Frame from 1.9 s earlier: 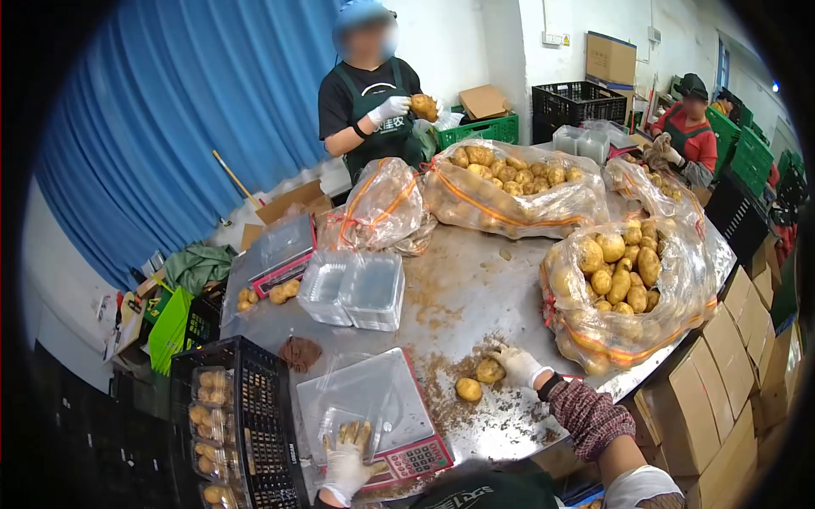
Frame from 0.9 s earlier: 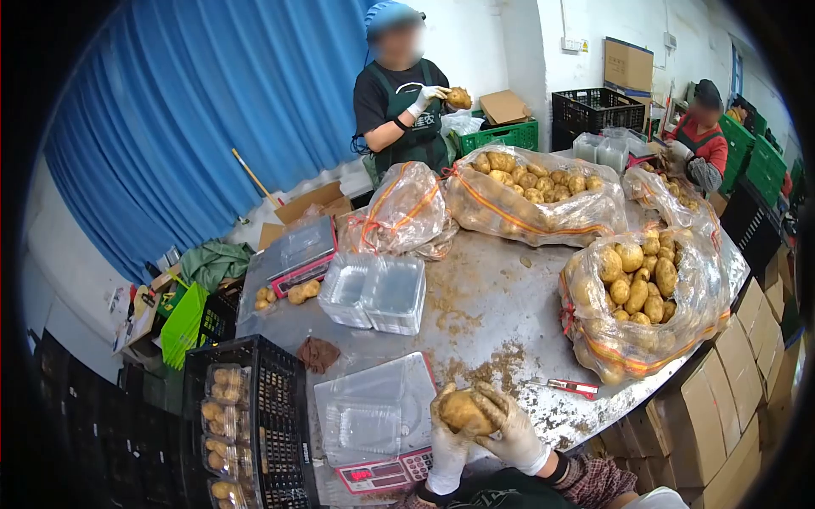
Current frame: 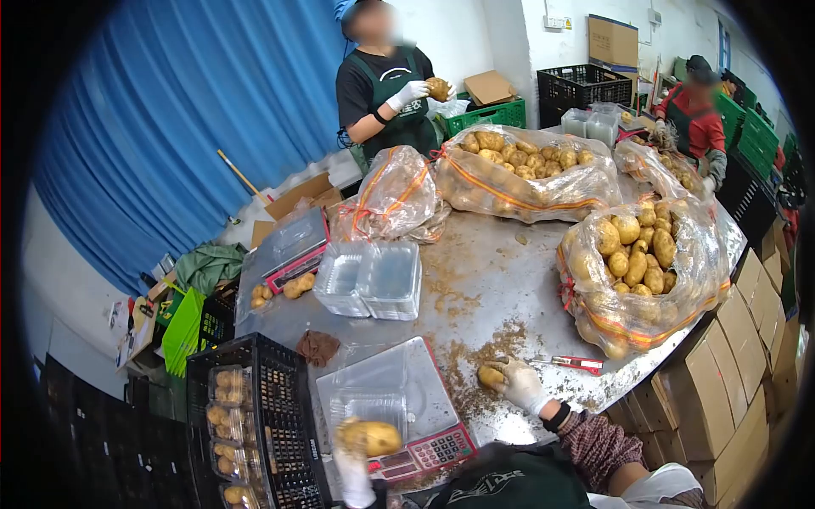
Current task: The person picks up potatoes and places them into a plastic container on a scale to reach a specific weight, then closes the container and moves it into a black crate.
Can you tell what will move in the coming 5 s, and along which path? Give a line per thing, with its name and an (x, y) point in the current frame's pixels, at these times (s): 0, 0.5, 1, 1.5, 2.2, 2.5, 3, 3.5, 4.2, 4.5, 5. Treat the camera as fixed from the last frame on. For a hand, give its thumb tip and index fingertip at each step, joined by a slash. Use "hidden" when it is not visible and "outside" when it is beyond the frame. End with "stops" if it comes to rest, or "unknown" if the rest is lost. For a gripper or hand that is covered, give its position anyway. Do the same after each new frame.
large oval potato: (372, 438) (354, 417) (352, 415) (352, 414) (355, 409) (357, 411) stops
small round yellow potato: (492, 377) (499, 365) (452, 390) (432, 412) (389, 404) (384, 399) stops
left hand: (370, 434)/(358, 421) (372, 427)/(345, 400) (389, 424)/(358, 405) (428, 417)/(438, 399) (389, 425)/(366, 404) (365, 429)/(340, 416) (352, 421)/(345, 416) (380, 425)/(348, 412) stops
right hand: (491, 384)/(490, 365) (510, 357)/(487, 355) (447, 392)/(446, 378) (472, 391)/(468, 366) (483, 376)/(485, 349) (474, 402)/(472, 382) (463, 403)/(462, 390) (380, 418)/(370, 413) (372, 414)/(367, 406) stops

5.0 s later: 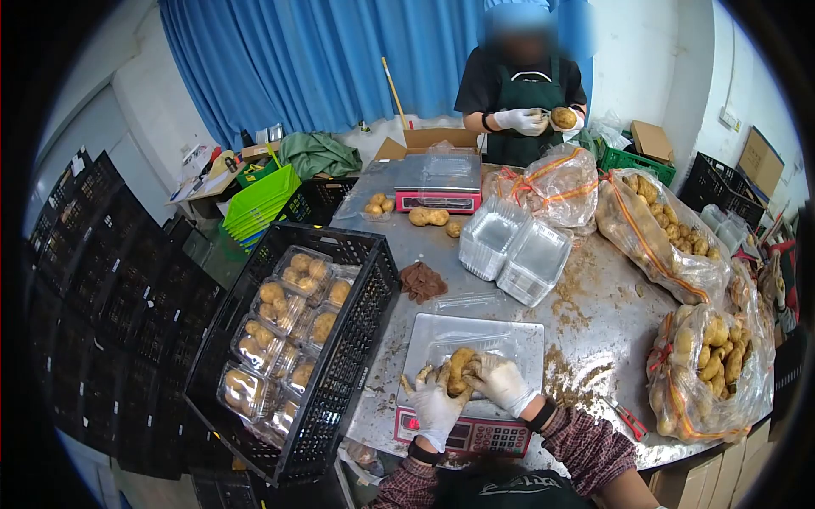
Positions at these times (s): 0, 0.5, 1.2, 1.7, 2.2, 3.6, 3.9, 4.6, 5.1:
large oblong potato: hidden hidden hidden hidden hidden (736, 336) (718, 326) (670, 414) (628, 406)
left hand: (469, 390)/(447, 365) (470, 390)/(446, 365) (570, 438)/(544, 409) (557, 392)/(533, 382) (549, 479)/(550, 469) (700, 419)/(701, 411) (678, 414)/(678, 405) (648, 405)/(648, 393) (616, 407)/(623, 390)
right hand: (467, 379)/(473, 369) (570, 359)/(571, 352) (578, 442)/(601, 416) (547, 379)/(542, 356) (590, 394)/(596, 373) (735, 396)/(740, 381) (698, 338)/(709, 313) (671, 432)/(683, 407) (646, 432)/(655, 414)

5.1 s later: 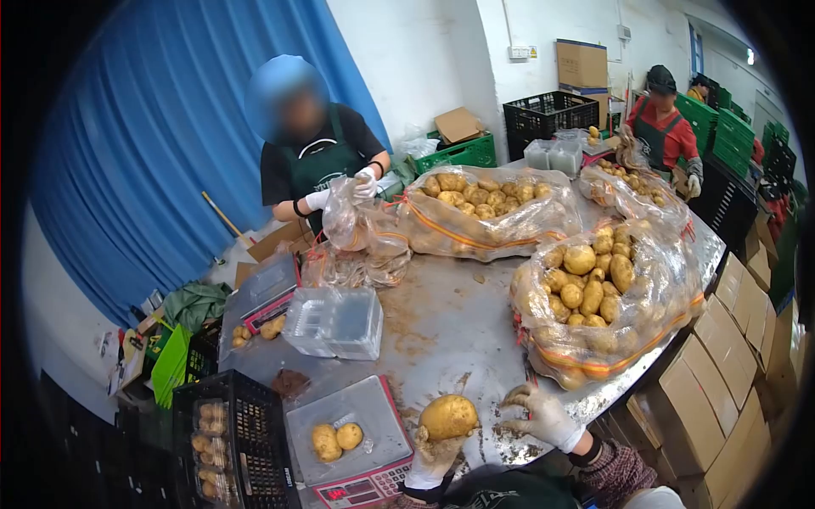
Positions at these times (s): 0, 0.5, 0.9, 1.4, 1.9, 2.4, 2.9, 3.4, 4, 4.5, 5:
small round yellow potato: (349, 435) (349, 435) (349, 435) (349, 435) (349, 435) (348, 431) (337, 479) (489, 388) (504, 374) stops
large oblong potato: (448, 417) (445, 408) (457, 408) (461, 417) (446, 438) (367, 411) (340, 427) stops
left hand: (421, 428)/(449, 401) (425, 416)/(437, 397) (472, 419)/(442, 384) (440, 406)/(444, 396) (410, 433)/(415, 427) (361, 445)/(345, 425) (352, 481)/(328, 470) (451, 470)/(436, 447) (407, 472)/(396, 462) (309, 477)/(318, 470) (307, 471)/(302, 466)
right hand: (503, 424)/(504, 403) (477, 413)/(472, 400) (468, 425)/(465, 391) (461, 440)/(469, 396) (434, 461)/(437, 420) (350, 424)/(354, 398) (336, 454)/(335, 424) (480, 397)/(483, 376) (396, 406)/(386, 386) (357, 435)/(345, 428) (360, 432)/(359, 428)

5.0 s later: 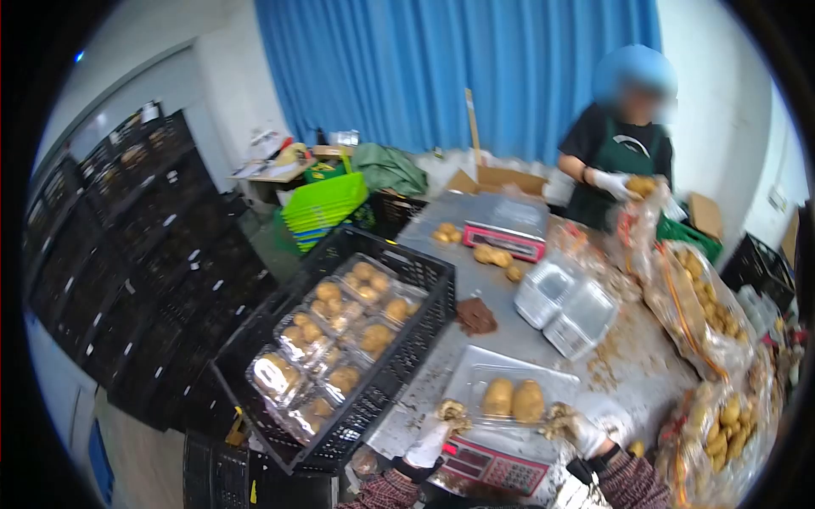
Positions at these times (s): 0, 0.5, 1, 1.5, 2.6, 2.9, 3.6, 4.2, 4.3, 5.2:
large oval potato: (498, 398) (369, 278) (388, 299) (401, 279) hidden hidden hidden hidden hidden hidden
clear plastic clamshell container: (512, 398) (385, 289) (395, 307) (397, 289) stops
large oblong potato: (528, 402) (403, 302) (405, 308) (411, 293) stops
clear plastic clamshell container: hidden (564, 291) (561, 297) (518, 383) (511, 407) stops
left hand: (464, 421)/(462, 412) (387, 310)/(386, 285) (385, 292)/(397, 295) (408, 276)/(420, 272) outside outside/(523, 495) (511, 502)/(527, 481) (554, 501)/(562, 488) (581, 501)/(589, 491) (569, 439)/(591, 444)
right hand: (550, 423)/(548, 418) (492, 330)/(489, 316) (553, 302)/(556, 300) (536, 433)/(539, 431) (699, 434)/(712, 403) (700, 429)/(714, 400) (705, 425)/(714, 403) (713, 419)/(714, 408) (715, 421)/(720, 402) (603, 460)/(610, 446)

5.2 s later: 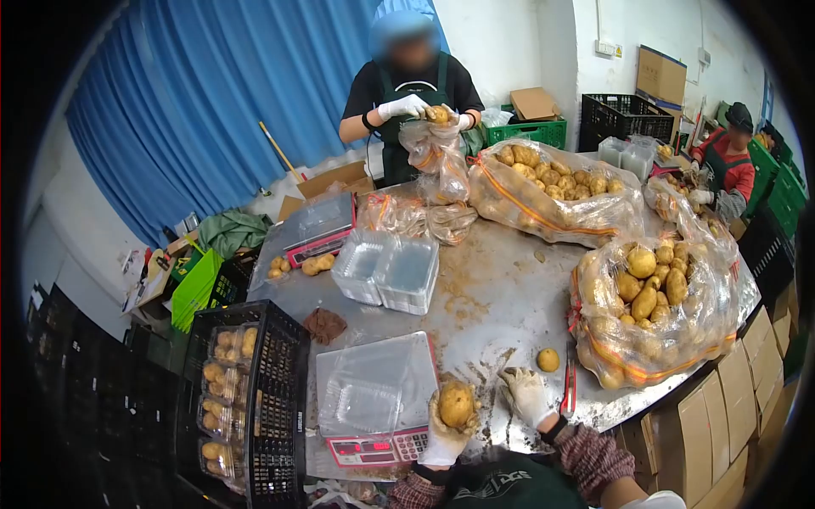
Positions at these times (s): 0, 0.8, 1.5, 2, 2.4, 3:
large long brownish potato: (456, 403) (471, 407) (336, 407) (342, 406) (350, 397) (355, 394)
small round brownish potato: hidden (516, 391) (516, 391) (551, 356) (549, 355) (451, 377)
left hand: (430, 394)/(464, 387) (446, 393)/(444, 375) (364, 418)/(330, 393) (363, 415)/(336, 382) (371, 413)/(344, 378) (473, 446)/(471, 427)
right hand: (502, 391)/(501, 374) (482, 413)/(482, 384) (525, 389)/(534, 365) (547, 358)/(554, 353) (541, 358)/(538, 351) (458, 393)/(446, 373)

